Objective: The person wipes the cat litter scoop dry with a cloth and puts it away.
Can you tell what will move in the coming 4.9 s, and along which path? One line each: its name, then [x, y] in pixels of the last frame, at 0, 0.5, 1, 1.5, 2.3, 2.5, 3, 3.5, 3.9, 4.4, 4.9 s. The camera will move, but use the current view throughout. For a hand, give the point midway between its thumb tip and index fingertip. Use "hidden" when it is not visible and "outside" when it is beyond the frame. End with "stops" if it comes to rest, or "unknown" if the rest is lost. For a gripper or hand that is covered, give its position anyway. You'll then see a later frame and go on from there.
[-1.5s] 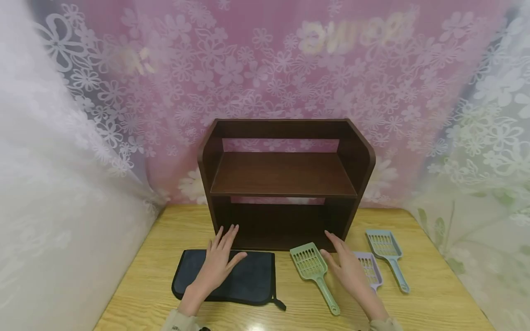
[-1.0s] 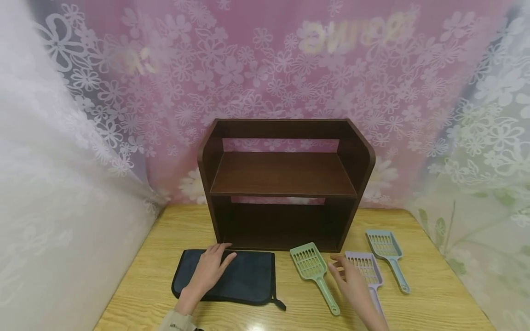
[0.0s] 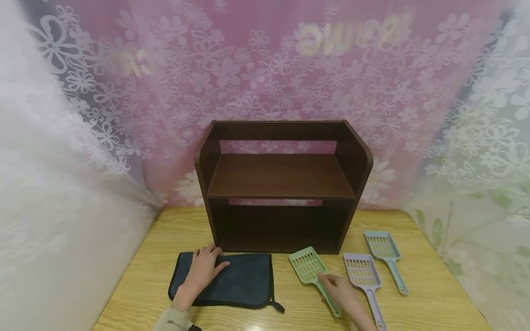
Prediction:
dark navy cleaning cloth: [224, 279] [225, 277] [231, 271] [229, 273] [235, 269] [234, 268] [229, 252] [250, 250] [263, 249] [262, 249] [252, 245]
green litter scoop: [313, 276] [316, 272] [316, 268] [315, 264] [311, 259] [308, 257] [299, 260] [290, 258] stops
left hand: [232, 260] [233, 257] [233, 250] [239, 247] [245, 242] [252, 242] [265, 233] [296, 242] [299, 248] [303, 250] [290, 235]
right hand: [324, 276] [327, 278] [328, 271] [329, 269] [322, 264] [319, 263] [311, 268] [301, 267] stops

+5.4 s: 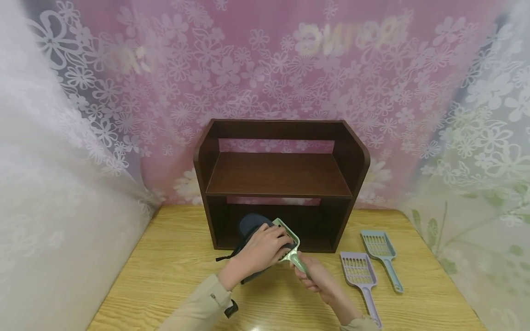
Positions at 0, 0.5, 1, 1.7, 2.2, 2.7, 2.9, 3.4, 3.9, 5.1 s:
dark navy cleaning cloth: [258, 244] [258, 242] [252, 244] [249, 250] [251, 257] [258, 260] [257, 257] [255, 261] [253, 259] [262, 259]
green litter scoop: [289, 252] [293, 250] [297, 251] [299, 250] [302, 249] [293, 250] [286, 255] [295, 249] [289, 254] [278, 266]
left hand: [296, 247] [287, 252] [282, 241] [281, 233] [271, 224] [275, 220] [276, 218] [275, 222] [275, 222] [296, 241]
right hand: [299, 259] [304, 258] [308, 260] [310, 259] [316, 259] [308, 260] [304, 265] [309, 260] [307, 263] [298, 266]

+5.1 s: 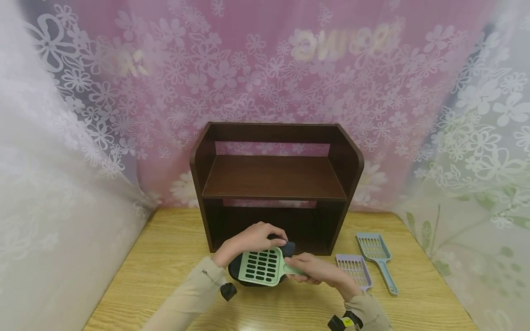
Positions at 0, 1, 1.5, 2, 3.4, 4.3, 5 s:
dark navy cleaning cloth: [258, 261] [243, 258] [251, 255] [267, 253] [266, 258] [255, 258] [253, 259]
green litter scoop: [274, 268] [296, 260] [298, 244] [294, 244] [291, 244] [284, 261] [285, 259]
left hand: [292, 243] [269, 229] [270, 223] [273, 218] [271, 221] stops
right hand: [294, 268] [313, 264] [311, 254] [304, 254] [300, 255] [300, 271] [302, 267]

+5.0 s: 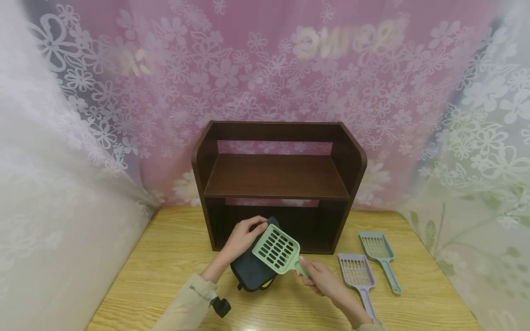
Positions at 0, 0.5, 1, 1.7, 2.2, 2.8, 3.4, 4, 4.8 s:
dark navy cleaning cloth: [255, 258] [250, 262] [244, 263] [240, 266] [235, 266] [229, 266] [226, 266] [230, 266] [244, 268]
green litter scoop: [287, 258] [296, 253] [303, 242] [294, 212] [276, 177] [247, 167] [233, 168] stops
left hand: [275, 224] [269, 229] [266, 234] [263, 237] [258, 237] [254, 239] [251, 239] [254, 240] [268, 242]
right hand: [304, 266] [312, 261] [319, 253] [310, 224] [289, 189] [254, 173] [240, 175] [258, 171] [325, 207]

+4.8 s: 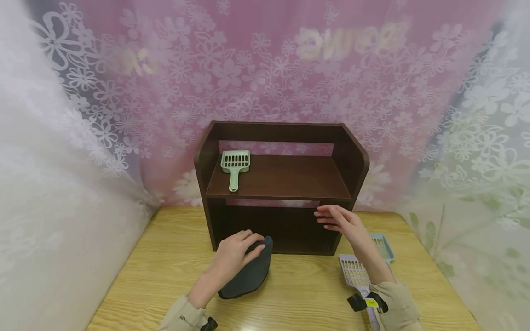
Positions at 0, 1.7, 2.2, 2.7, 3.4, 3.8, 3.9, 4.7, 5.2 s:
dark navy cleaning cloth: [246, 269] [244, 270] [244, 271] [245, 270] [241, 266] [239, 248] [243, 241] [256, 234] [248, 236]
purple litter scoop: [359, 284] hidden [360, 283] [342, 278] [306, 254] [293, 251] stops
left hand: [271, 244] [269, 245] [269, 246] [269, 244] [265, 240] [265, 224] [272, 221] [293, 237] [282, 223]

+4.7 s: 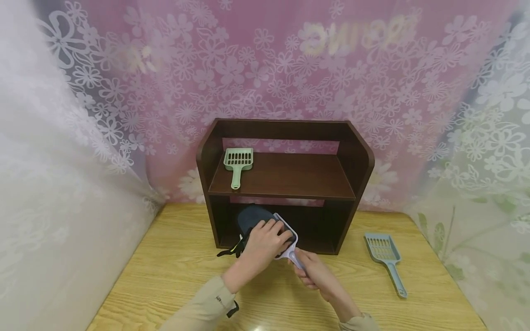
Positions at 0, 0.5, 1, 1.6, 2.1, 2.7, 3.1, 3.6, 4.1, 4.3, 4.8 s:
dark navy cleaning cloth: [258, 233] [251, 234] [245, 241] [245, 240] [262, 232] [264, 232] [251, 233] [251, 257] [259, 259] [258, 257] [258, 253]
purple litter scoop: [287, 250] [289, 250] [295, 250] [291, 254] [291, 249] [300, 247] [301, 247] [303, 246] [298, 244] [293, 247] [288, 253]
left hand: [296, 236] [284, 222] [280, 226] [280, 219] [299, 235] [295, 249] [281, 233] [275, 222] [274, 220] [274, 218] [276, 215]
right hand: [297, 256] [299, 258] [307, 257] [304, 262] [302, 256] [310, 254] [313, 255] [315, 256] [311, 254] [307, 257] [304, 262]

